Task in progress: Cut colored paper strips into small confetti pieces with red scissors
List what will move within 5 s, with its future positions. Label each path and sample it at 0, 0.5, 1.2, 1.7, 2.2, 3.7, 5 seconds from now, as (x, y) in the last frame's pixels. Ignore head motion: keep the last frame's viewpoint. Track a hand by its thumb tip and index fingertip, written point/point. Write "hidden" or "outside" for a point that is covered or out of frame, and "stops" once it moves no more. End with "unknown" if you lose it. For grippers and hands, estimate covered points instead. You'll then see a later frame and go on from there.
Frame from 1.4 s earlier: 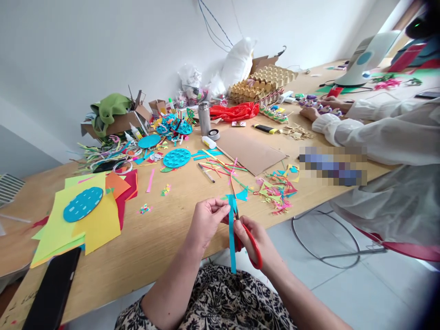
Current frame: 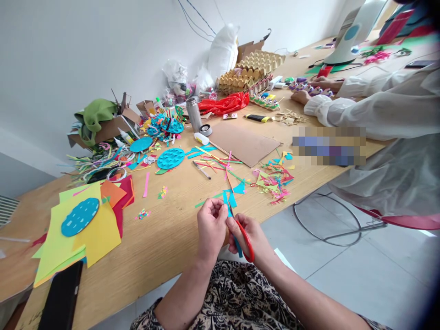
left hand: (226, 204)/(225, 206) (226, 205)/(221, 196) stops

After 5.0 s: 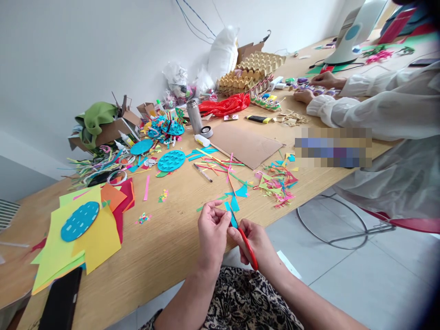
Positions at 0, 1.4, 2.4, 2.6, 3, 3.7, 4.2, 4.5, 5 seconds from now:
red-handled scissors: (245, 240) (246, 240) (188, 180) (189, 179) (192, 180) stops
long blue paper strip: (236, 230) (239, 237) (185, 181) (186, 181) stops
left hand: (229, 211)/(221, 203) (229, 210)/(222, 200) (176, 165)/(173, 163) (178, 167)/(175, 164) (180, 167)/(176, 163) stops
right hand: (224, 230)/(242, 238) (226, 230)/(240, 238) (177, 173)/(186, 185) (176, 175)/(187, 185) (178, 178)/(190, 185) (178, 182)/(191, 186) stops

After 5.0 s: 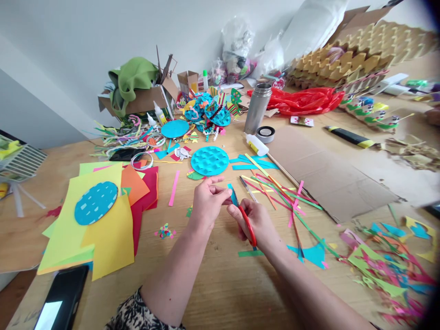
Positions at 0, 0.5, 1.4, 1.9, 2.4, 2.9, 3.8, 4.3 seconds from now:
red-handled scissors: (243, 216) (244, 216) (254, 207) (259, 213) (279, 246) (277, 247) (273, 243) (279, 247)
long blue paper strip: (239, 213) (239, 212) (233, 203) (234, 215) (250, 235) (247, 238) (242, 237) (249, 233)
left hand: (233, 189)/(225, 178) (234, 190)/(225, 178) (230, 187)/(221, 175) (235, 187)/(230, 175) (259, 208)/(264, 189) (258, 212)/(268, 196) (254, 211)/(261, 194) (269, 219)/(265, 197)
right hand: (224, 209)/(241, 217) (225, 209)/(242, 216) (238, 194)/(244, 209) (242, 195)/(246, 212) (257, 224)/(264, 241) (254, 227)/(266, 244) (248, 231)/(268, 242) (254, 230)/(275, 244)

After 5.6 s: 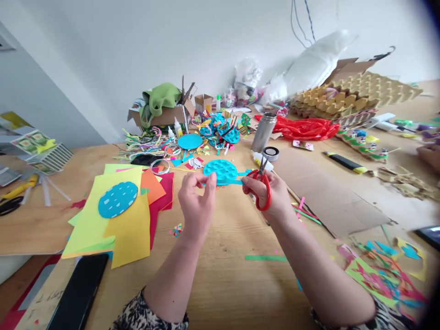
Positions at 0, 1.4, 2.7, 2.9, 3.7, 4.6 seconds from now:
red-handled scissors: (262, 182) (249, 203) (234, 215) stops
long blue paper strip: (223, 182) (215, 197) (203, 195) stops
left hand: (214, 176)/(212, 181) (232, 199)/(231, 201) (223, 193)/(222, 192) (223, 193)/(221, 192) (222, 194)/(221, 193) (218, 193)/(217, 193)
right hand: (244, 179)/(249, 182) (234, 195)/(240, 198) (219, 207)/(230, 216) (219, 207)/(231, 216) (219, 208)/(231, 217) (216, 210)/(232, 217)

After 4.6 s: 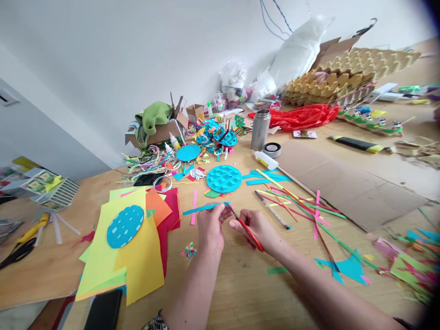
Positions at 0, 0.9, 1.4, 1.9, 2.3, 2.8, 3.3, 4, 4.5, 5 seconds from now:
red-handled scissors: (245, 227) (256, 216) (242, 234) (237, 239) (235, 242) (236, 241) (241, 232) (249, 223) (246, 226) (239, 241)
long blue paper strip: (207, 208) (193, 218) (200, 223) (205, 227) (207, 228) (202, 225) (203, 229) (217, 251) (215, 247) (214, 244)
left hand: (224, 204)/(224, 204) (214, 222)/(213, 224) (219, 220)/(218, 220) (216, 219)/(216, 223) (218, 221)/(218, 226) (215, 220)/(217, 224) (218, 220)/(219, 231) (185, 212)/(205, 217) (225, 223)/(224, 225) (218, 221)/(218, 222)
right hand: (226, 223)/(244, 228) (240, 206)/(256, 217) (222, 228)/(237, 235) (218, 232)/(230, 240) (216, 237)/(229, 243) (216, 234)/(230, 242) (222, 227)/(234, 230) (233, 222)/(240, 229) (228, 218)/(237, 225) (218, 234)/(231, 242)

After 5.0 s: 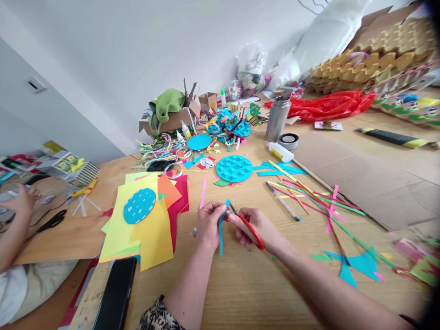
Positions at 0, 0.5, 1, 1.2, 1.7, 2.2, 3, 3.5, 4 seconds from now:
right hand: (226, 218)/(238, 227) (225, 219)/(239, 226) (226, 220)/(237, 227) (227, 219)/(237, 227) (227, 219)/(237, 228) (227, 219)/(239, 228) (226, 220)/(242, 226) (226, 220)/(244, 227) (229, 224)/(245, 232)

